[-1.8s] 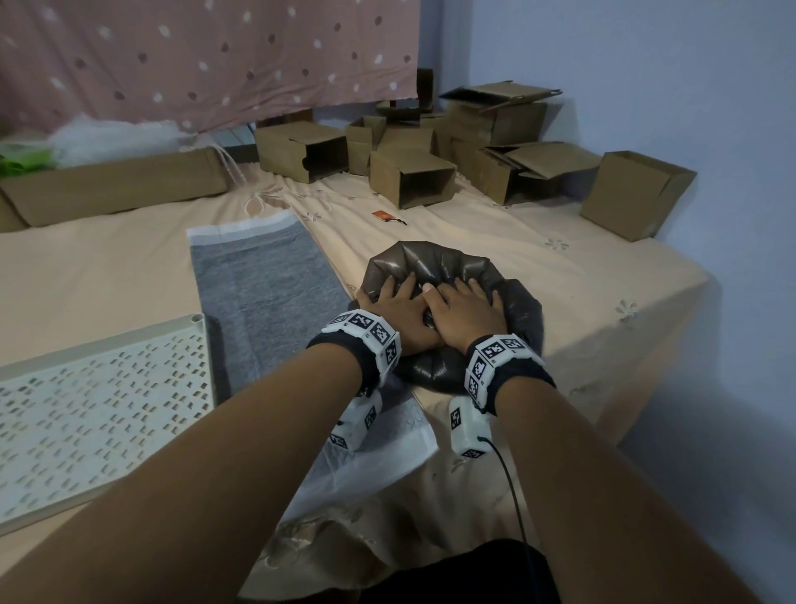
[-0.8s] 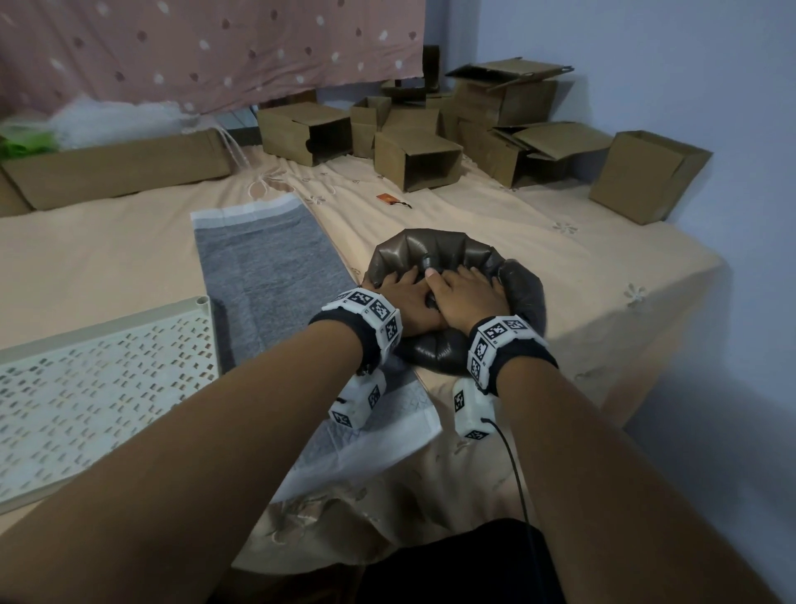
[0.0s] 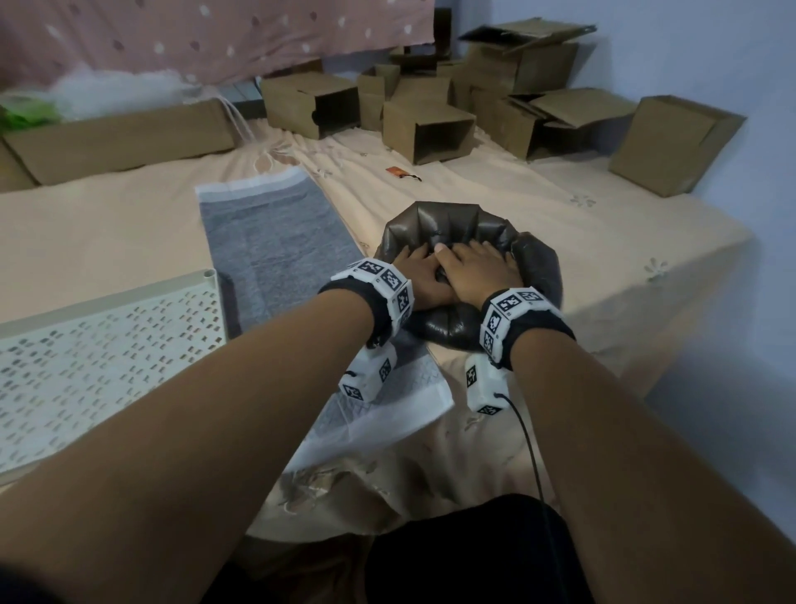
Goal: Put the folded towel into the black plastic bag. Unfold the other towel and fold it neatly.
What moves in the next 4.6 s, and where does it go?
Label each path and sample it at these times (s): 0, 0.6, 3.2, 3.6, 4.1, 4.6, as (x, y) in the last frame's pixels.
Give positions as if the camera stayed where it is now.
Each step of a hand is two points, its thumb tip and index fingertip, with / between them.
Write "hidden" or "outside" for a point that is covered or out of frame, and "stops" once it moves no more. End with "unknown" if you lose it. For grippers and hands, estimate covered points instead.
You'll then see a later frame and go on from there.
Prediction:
black plastic bag: (469, 270) (471, 271) (501, 247) stops
left hand: (462, 287)/(447, 241) (463, 291)/(446, 242) (302, 344)/(301, 314) (298, 475)/(318, 339) (288, 426)/(307, 370) (259, 404)/(287, 360)
right hand: (443, 248)/(449, 249) (440, 256)/(445, 248) (342, 342)/(373, 331) (367, 444)/(365, 346) (400, 447)/(356, 345) (404, 342)/(406, 340)

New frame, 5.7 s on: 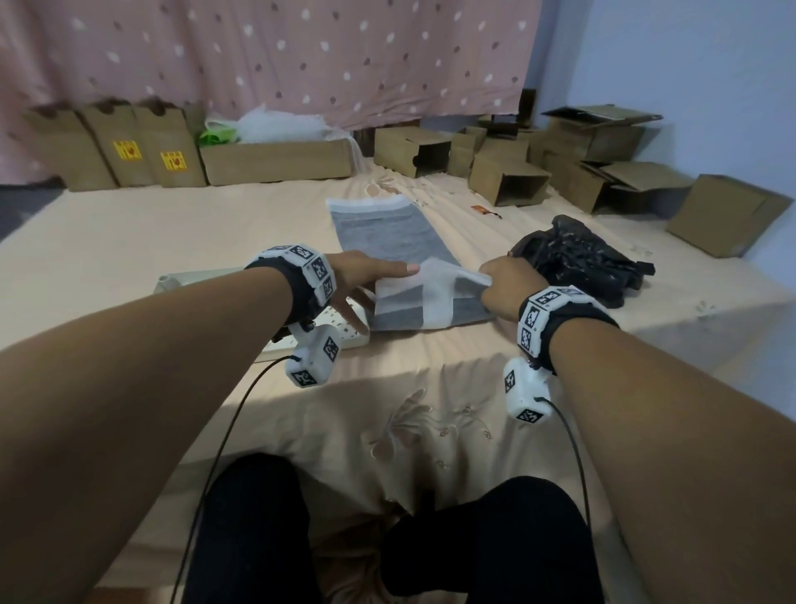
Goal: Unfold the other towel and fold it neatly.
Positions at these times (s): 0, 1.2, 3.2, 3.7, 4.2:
gray towel with white trim: (405, 259) (415, 238) (285, 235) (223, 263) (192, 325)
left hand: (418, 280)/(397, 291) (432, 312)/(461, 234) (271, 287)/(260, 291) (240, 312)/(238, 319) (201, 321)/(204, 323)
right hand: (493, 294)/(487, 299) (479, 272)/(483, 278) (334, 302)/(292, 254) (342, 315)/(336, 316) (339, 335)/(334, 338)

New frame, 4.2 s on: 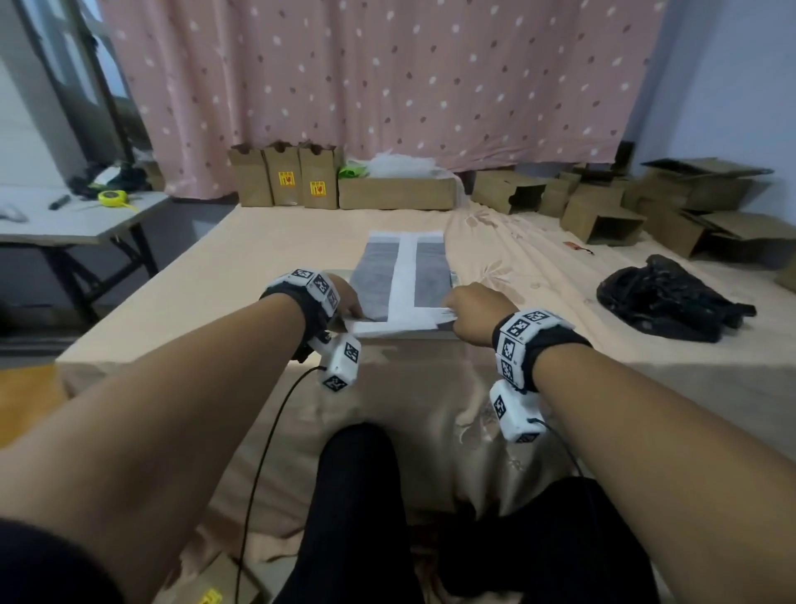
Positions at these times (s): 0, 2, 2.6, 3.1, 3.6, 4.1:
gray towel with white trim: (403, 284) (403, 303) (404, 283) (404, 291) (401, 305) (404, 315)
left hand: (361, 300)/(357, 303) (387, 239)/(375, 245) (379, 218)/(381, 212) (365, 253)/(368, 254) (366, 255)/(359, 256) (383, 259)/(369, 259)
right hand: (462, 322)/(458, 325) (440, 238)/(439, 239) (445, 229)/(448, 222) (461, 250)/(439, 249) (441, 248)/(446, 242) (434, 262)/(438, 263)

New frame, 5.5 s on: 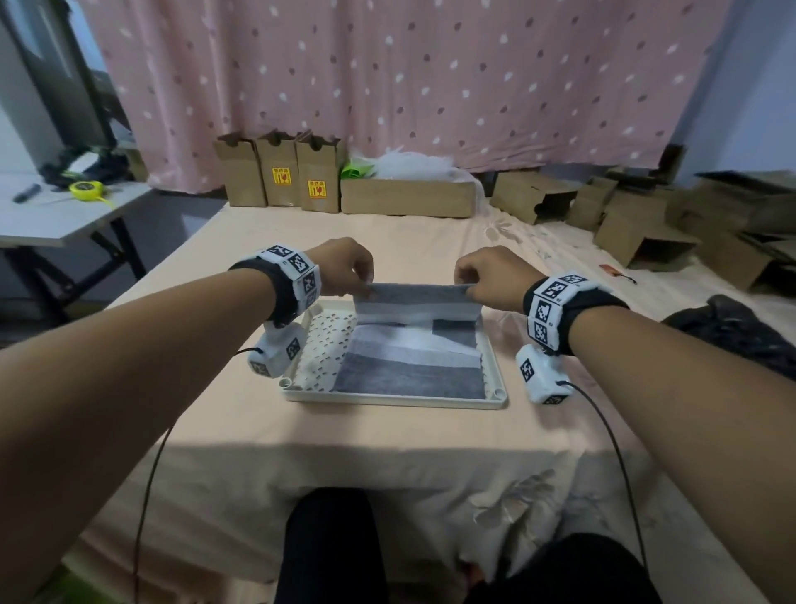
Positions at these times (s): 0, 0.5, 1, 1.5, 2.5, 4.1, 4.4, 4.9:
gray towel with white trim: (414, 336) (410, 355) (410, 355) (428, 337) (369, 322) (543, 349) stops
left hand: (366, 294)/(364, 288) (349, 348)/(346, 343) (380, 358)/(367, 344) (410, 251)/(403, 329) (316, 263)/(328, 270) (493, 319)/(477, 326) (485, 315)/(477, 320) (478, 317)/(458, 322)
right hand: (475, 290)/(463, 293) (470, 355)/(466, 356) (462, 352)/(461, 356) (465, 303)/(457, 304) (436, 369)/(439, 365) (623, 355)/(632, 362) (607, 352)/(602, 353) (613, 367)/(611, 367)

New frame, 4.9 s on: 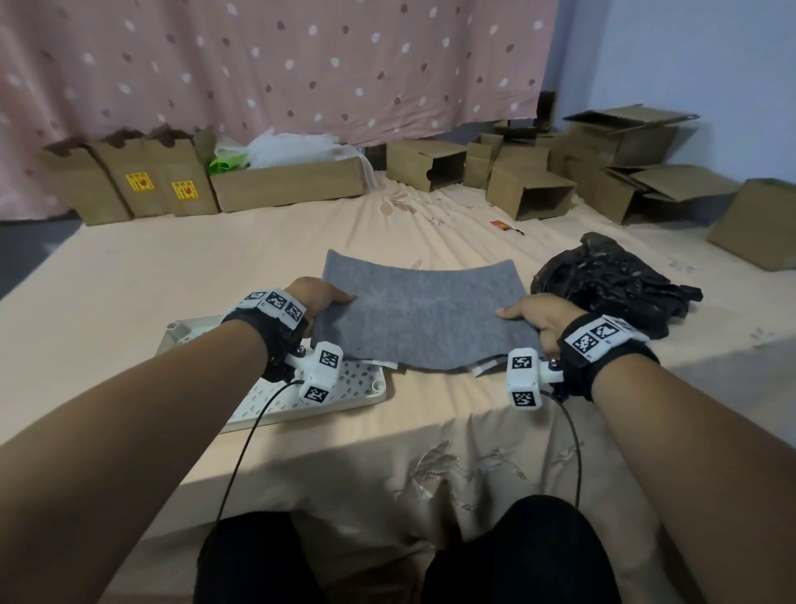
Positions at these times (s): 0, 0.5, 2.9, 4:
gray towel with white trim: (425, 314) (419, 328) (266, 357) (283, 357)
left hand: (357, 301)/(341, 309) (348, 317)/(333, 328) (181, 351)/(163, 362) (247, 367)/(217, 344)
right hand: (495, 322)/(495, 322) (497, 338)/(497, 337) (354, 336)/(370, 314) (335, 333)/(347, 311)

